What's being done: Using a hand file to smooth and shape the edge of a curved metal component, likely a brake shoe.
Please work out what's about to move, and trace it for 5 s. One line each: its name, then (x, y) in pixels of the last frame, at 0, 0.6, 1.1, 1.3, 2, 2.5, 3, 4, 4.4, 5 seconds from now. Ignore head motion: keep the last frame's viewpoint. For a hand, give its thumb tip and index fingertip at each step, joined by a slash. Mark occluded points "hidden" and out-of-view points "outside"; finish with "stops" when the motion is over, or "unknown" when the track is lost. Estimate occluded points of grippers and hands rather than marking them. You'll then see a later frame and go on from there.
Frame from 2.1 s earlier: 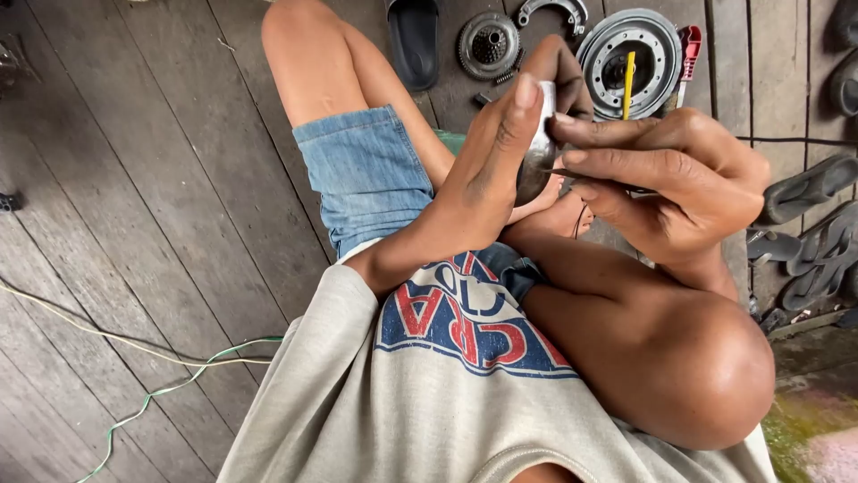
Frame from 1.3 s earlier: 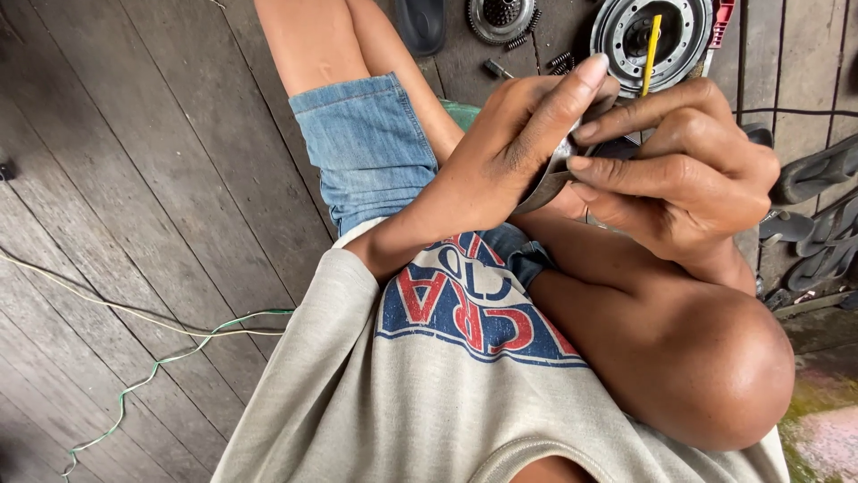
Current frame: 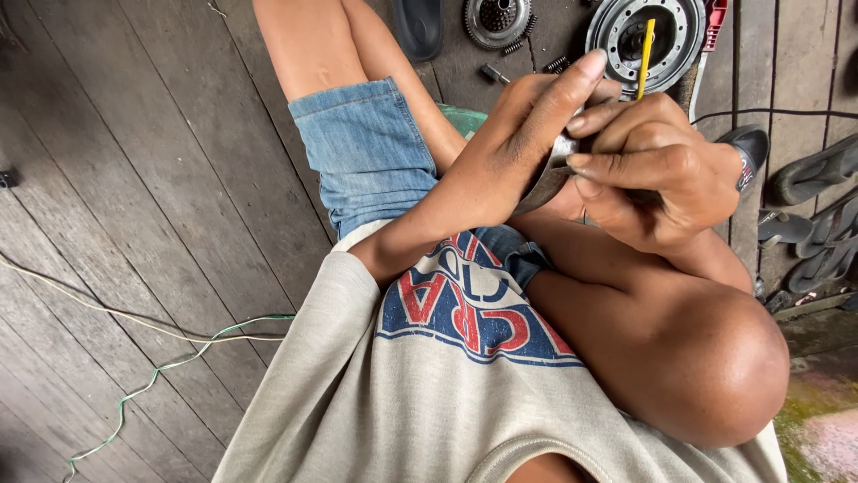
curved metal brake shoe: (559, 156) (564, 156) (567, 154) (566, 152) (559, 139) (559, 136) (559, 136) (546, 92) (557, 121) (595, 152)
small thin dark file: (564, 169) hidden hidden hidden hidden hidden hidden hidden hidden (650, 170)
left hand: (588, 75)/(624, 107) (598, 73)/(630, 109) (589, 75)/(625, 116) (585, 64)/(620, 133) (573, 43)/(586, 126) (571, 50)/(606, 102) (571, 50)/(601, 110) (497, 19)/(558, 68) (492, 136)/(552, 58) (606, 181)/(608, 128)
right hand: (576, 168)/(596, 171) (576, 187)/(591, 178) (584, 173)/(598, 171) (580, 184)/(591, 178) (560, 178)/(575, 174) (566, 165)/(573, 163) (565, 158)/(577, 163) (617, 154)/(631, 144) (597, 173)/(607, 159) (666, 184)/(678, 162)

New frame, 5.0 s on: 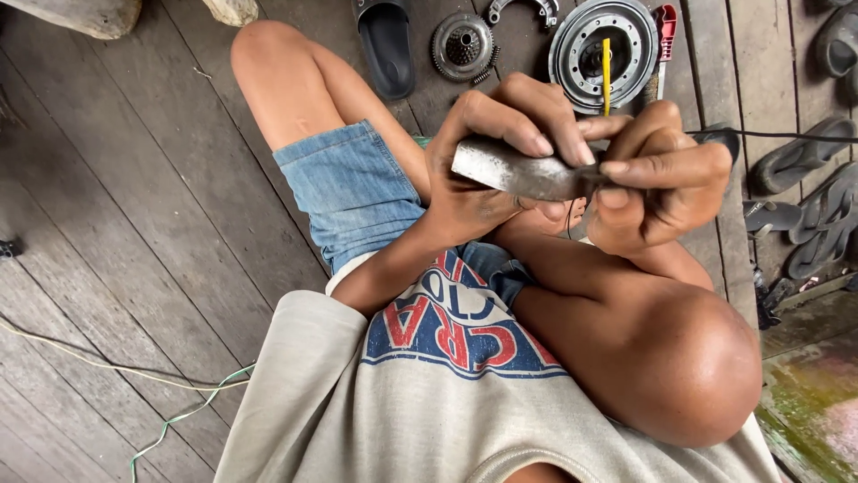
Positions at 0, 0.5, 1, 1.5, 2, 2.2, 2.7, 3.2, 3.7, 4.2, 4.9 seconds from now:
curved metal brake shoe: (526, 173) (523, 195) (514, 191) (510, 191) (511, 181) (511, 175) (510, 173) (512, 171) (511, 172) (515, 168) (522, 167)
small thin dark file: (598, 178) (572, 227) (565, 211) (555, 211) (546, 197) (556, 180) (556, 179) (552, 187) (546, 194) (562, 175) (557, 185)
left hand: (539, 198)/(534, 151) (568, 245)/(531, 171) (562, 241)/(521, 169) (516, 218)/(515, 170) (534, 214)/(507, 160) (558, 214)/(513, 153) (561, 206)/(523, 149) (561, 201)/(523, 145) (550, 201)/(522, 152) (553, 196)/(526, 147) (564, 206)/(526, 145)
right hand: (614, 189)/(623, 169) (588, 230)/(598, 223) (573, 214)/(591, 208) (558, 214)/(574, 204) (555, 197)/(560, 192) (566, 177)/(573, 181) (566, 179)/(577, 178) (561, 185)/(570, 183) (554, 195)/(562, 190) (573, 172)/(580, 175) (564, 188)/(577, 188)

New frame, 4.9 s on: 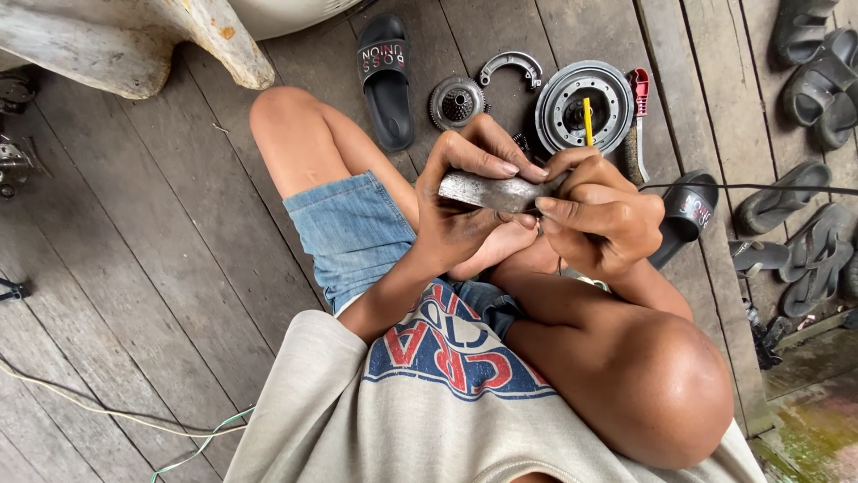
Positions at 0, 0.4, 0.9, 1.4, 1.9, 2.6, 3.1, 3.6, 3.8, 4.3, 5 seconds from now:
left hand: (537, 225)/(502, 174) (536, 215)/(498, 167) (531, 222)/(495, 172) (519, 207)/(495, 164) (523, 209)/(498, 170) (518, 208)/(492, 173) (505, 210)/(494, 172) (511, 204)/(493, 169) (514, 209)/(492, 173) stops
right hand: (542, 214)/(551, 213) (548, 196)/(554, 202) (543, 206)/(548, 205) (548, 198)/(555, 195) (541, 205)/(549, 203) (535, 214)/(546, 211) (534, 218)/(540, 215) (539, 201)/(546, 200) (537, 209)/(545, 210) (536, 207)/(545, 205) (535, 216)/(542, 214)

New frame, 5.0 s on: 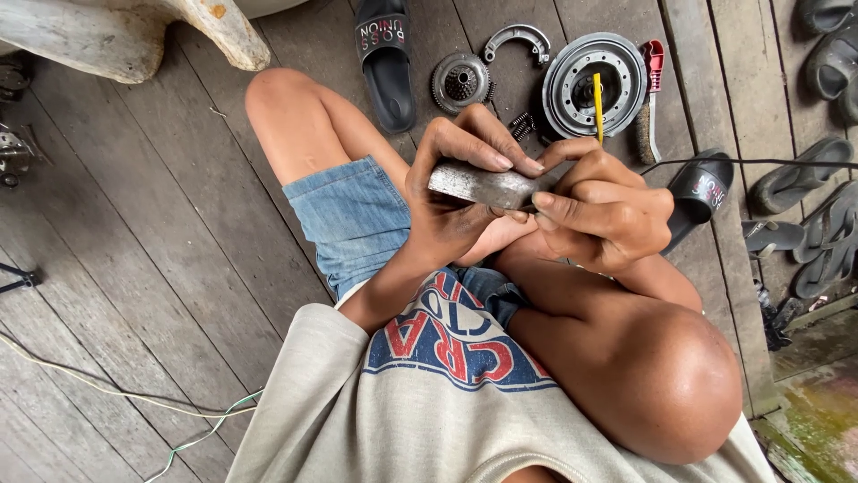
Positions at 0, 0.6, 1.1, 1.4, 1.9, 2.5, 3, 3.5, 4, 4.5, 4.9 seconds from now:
curved metal brake shoe: (493, 188) (493, 183) (490, 208) (488, 206) (490, 201) (495, 186) (506, 193) (503, 192) (499, 180) stops
small thin dark file: (531, 208) (533, 203) (542, 219) (540, 221) (544, 213) (544, 187) (557, 204) (553, 202) (545, 191) (538, 199) (535, 203)
left hand: (512, 205)/(495, 163) (508, 204)/(502, 160) (489, 227)/(491, 185) (512, 229)/(488, 180) (506, 220)/(494, 179) (543, 218)/(498, 159) (544, 221)/(511, 170) (547, 223)/(508, 168) (533, 206)/(503, 152) (542, 220)/(499, 162) (545, 221)/(497, 161)
right hand: (541, 205)/(548, 204) (542, 205)/(549, 203) (546, 219)/(566, 216) (548, 226)/(565, 217) (554, 215)/(565, 204) (558, 187)/(566, 180) (579, 206)/(582, 201) (565, 201)/(573, 199) (561, 191)/(568, 187) (552, 200)/(557, 199) (547, 202)/(550, 200)

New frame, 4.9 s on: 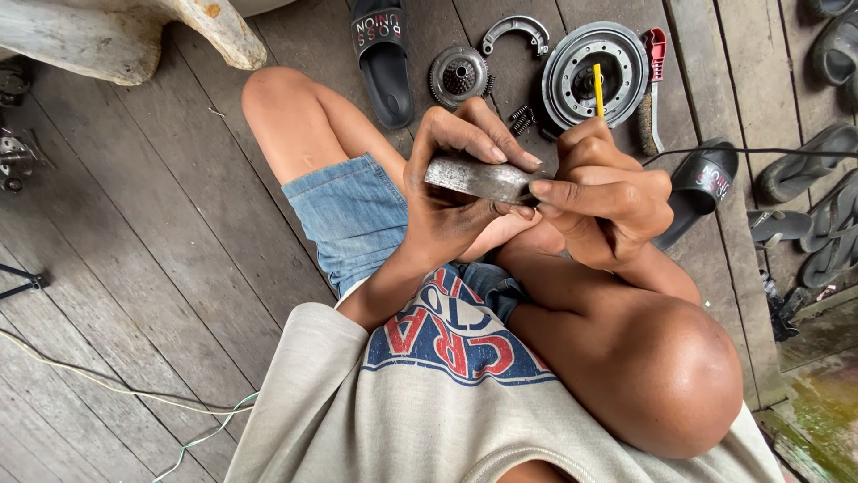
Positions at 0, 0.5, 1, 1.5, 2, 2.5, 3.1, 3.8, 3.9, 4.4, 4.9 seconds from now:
curved metal brake shoe: (487, 181) (485, 184) (487, 184) (484, 180) (492, 196) (494, 194) (495, 186) (492, 189) (490, 191) (490, 200) (493, 189)
left hand: (538, 216)/(489, 157) (533, 220)/(487, 158) (526, 212)/(487, 158) (520, 209)/(483, 155) (544, 223)/(493, 170) (522, 219)/(497, 171) (523, 213)/(496, 159) (523, 215)/(492, 163) (533, 222)/(492, 165) (529, 223)/(494, 174) (528, 218)/(495, 160)
right hand: (542, 197)/(545, 196) (537, 206)/(541, 205) (550, 188)/(551, 184) (540, 197)/(541, 195) (556, 202)/(558, 200) (559, 213)/(558, 205) (556, 190)/(562, 186) (551, 199)/(552, 193) (554, 192)/(557, 187) (548, 207)/(549, 205) (553, 194)/(554, 186)

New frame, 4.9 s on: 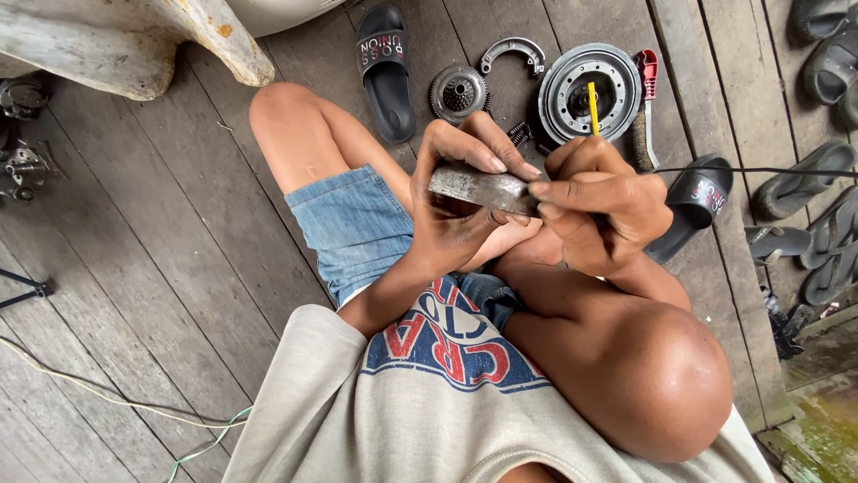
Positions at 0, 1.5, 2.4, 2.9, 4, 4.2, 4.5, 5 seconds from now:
curved metal brake shoe: (487, 190) (503, 201) (487, 194) (483, 184) (482, 186) (482, 183) (481, 179) (493, 185)
small thin dark file: (530, 200) (553, 205) (529, 213) (527, 192) (524, 208) (530, 191) (534, 182) (543, 191)
left hand: (520, 217)/(488, 164) (533, 228)/(507, 177) (522, 219)/(493, 171) (510, 209)/(485, 160) (510, 211)/(486, 162) (523, 212)/(484, 159) (505, 206)/(477, 155) (524, 215)/(488, 160)
right hand: (546, 198)/(546, 191) (572, 205)/(576, 196) (546, 214)/(548, 209) (542, 191)/(544, 185) (537, 209)/(541, 205) (542, 189)/(548, 186) (548, 181)/(555, 178) (559, 190)/(568, 187)

